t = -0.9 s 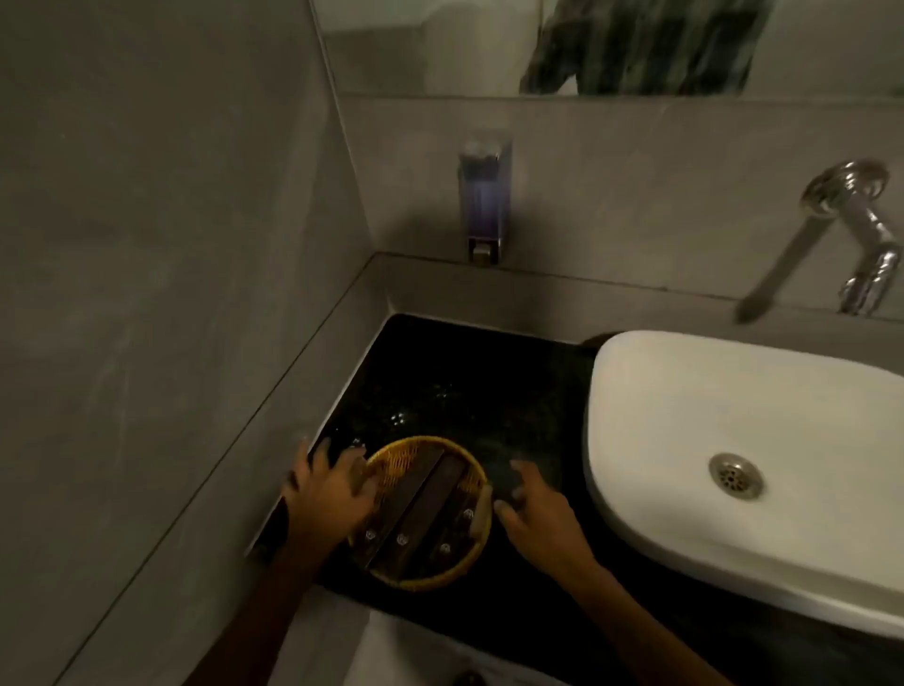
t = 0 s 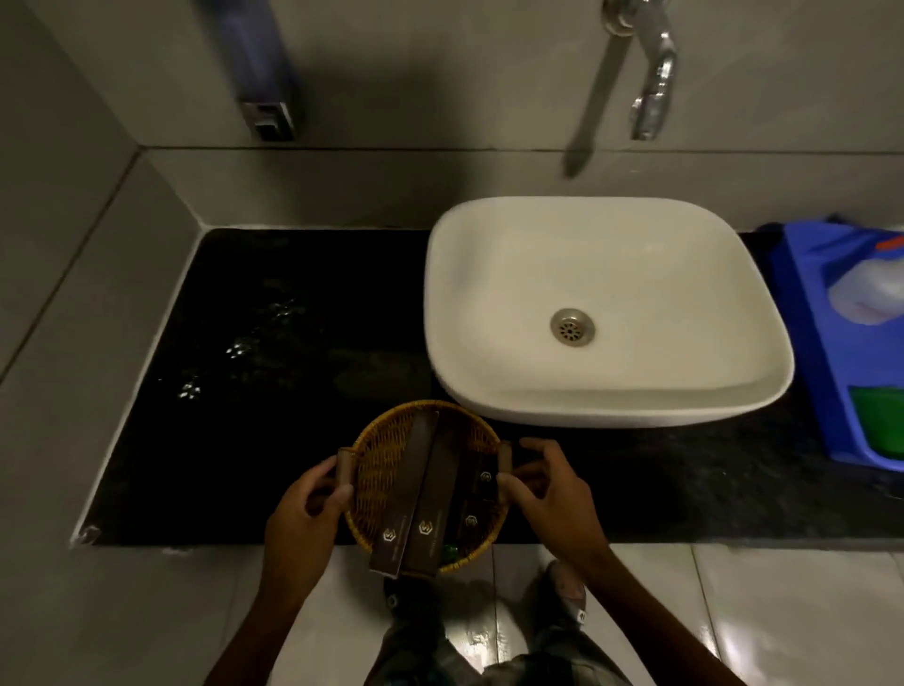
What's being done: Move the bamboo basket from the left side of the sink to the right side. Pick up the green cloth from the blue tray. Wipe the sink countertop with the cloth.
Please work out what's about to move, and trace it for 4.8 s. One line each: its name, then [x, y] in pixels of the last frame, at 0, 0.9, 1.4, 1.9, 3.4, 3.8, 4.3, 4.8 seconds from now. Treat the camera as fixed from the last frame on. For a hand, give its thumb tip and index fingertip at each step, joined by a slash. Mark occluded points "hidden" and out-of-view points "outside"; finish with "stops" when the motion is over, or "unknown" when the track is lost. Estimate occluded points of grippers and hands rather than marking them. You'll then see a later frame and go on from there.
folded green cloth: [881, 420] outside outside [525, 447] [222, 409] [246, 461] [302, 392] [219, 323]
left hand: [344, 485]/[328, 456] outside outside/[879, 351] [485, 446]/[484, 426] [133, 576]/[106, 546] [148, 560]/[117, 526] [184, 432]/[154, 412] [192, 436]/[146, 416]
right hand: [502, 478]/[518, 445] outside outside [535, 423]/[527, 365] [211, 442]/[220, 402] [251, 476]/[255, 431] [283, 399]/[308, 364] [201, 362]/[202, 330]

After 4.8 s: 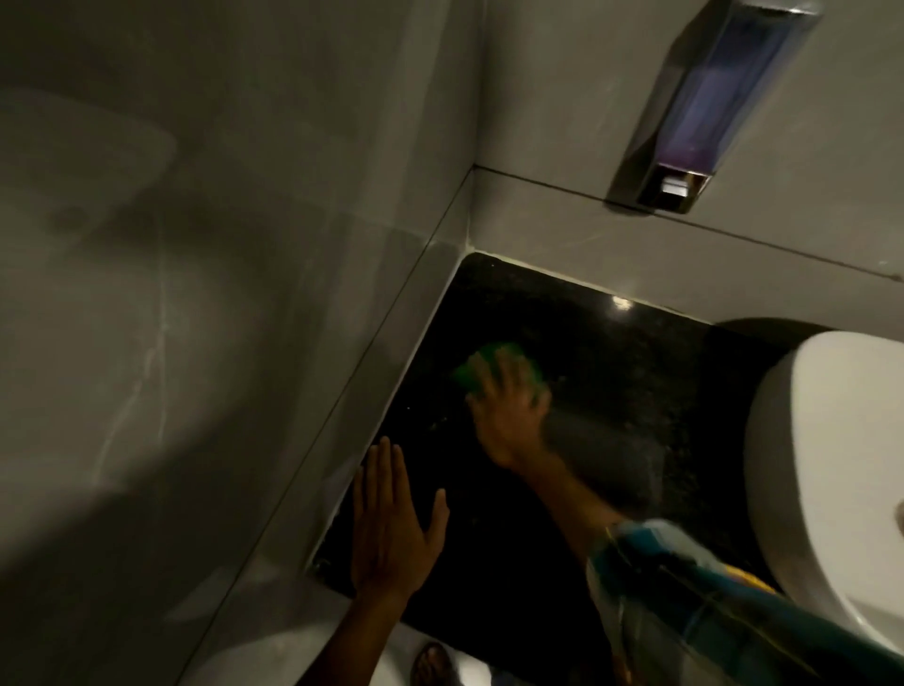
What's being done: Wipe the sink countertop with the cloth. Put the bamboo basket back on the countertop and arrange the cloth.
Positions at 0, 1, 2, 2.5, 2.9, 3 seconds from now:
round bamboo basket with toiletries: [706, 651] [706, 651] [706, 651] outside [577, 537] [551, 511]
folded green cloth: [500, 376] [651, 385] [608, 372] stops
left hand: [441, 493]/[394, 449] [442, 489]/[389, 442] [443, 495]/[388, 452] [652, 642]/[647, 601] [520, 489]/[503, 464] [487, 479]/[472, 452]
right hand: [463, 409]/[465, 370] [605, 392]/[626, 370] [645, 436]/[654, 402] outside [683, 580]/[726, 591] [647, 542]/[679, 544]

